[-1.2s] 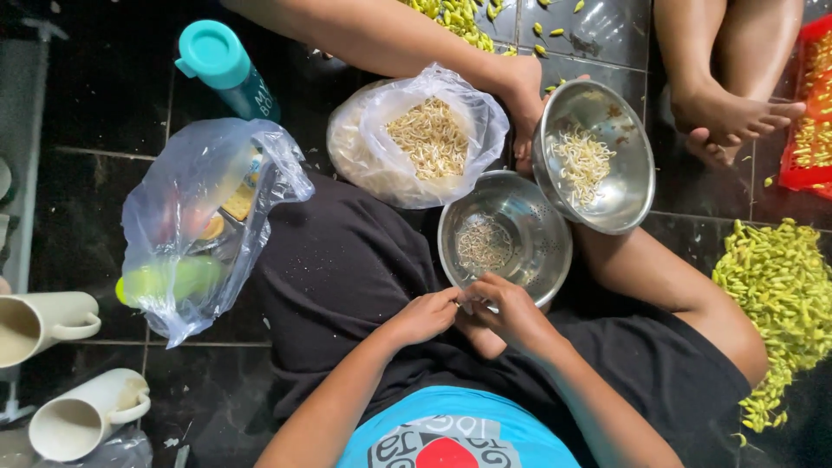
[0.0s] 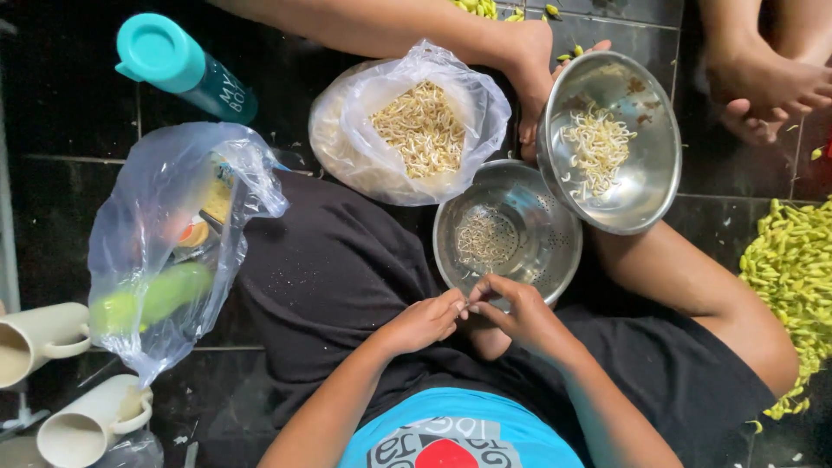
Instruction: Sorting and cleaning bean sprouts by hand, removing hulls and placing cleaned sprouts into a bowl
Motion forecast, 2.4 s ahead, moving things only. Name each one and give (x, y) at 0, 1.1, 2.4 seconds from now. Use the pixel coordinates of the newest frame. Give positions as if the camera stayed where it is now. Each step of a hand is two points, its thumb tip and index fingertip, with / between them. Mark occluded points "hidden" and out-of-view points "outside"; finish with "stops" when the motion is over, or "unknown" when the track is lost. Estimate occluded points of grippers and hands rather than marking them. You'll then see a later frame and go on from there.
steel bowl with cleaned sprouts: (608, 143) (608, 143) (668, 97)
right hand: (474, 311)/(477, 301) (472, 310)/(468, 292) (682, 170)/(705, 155)

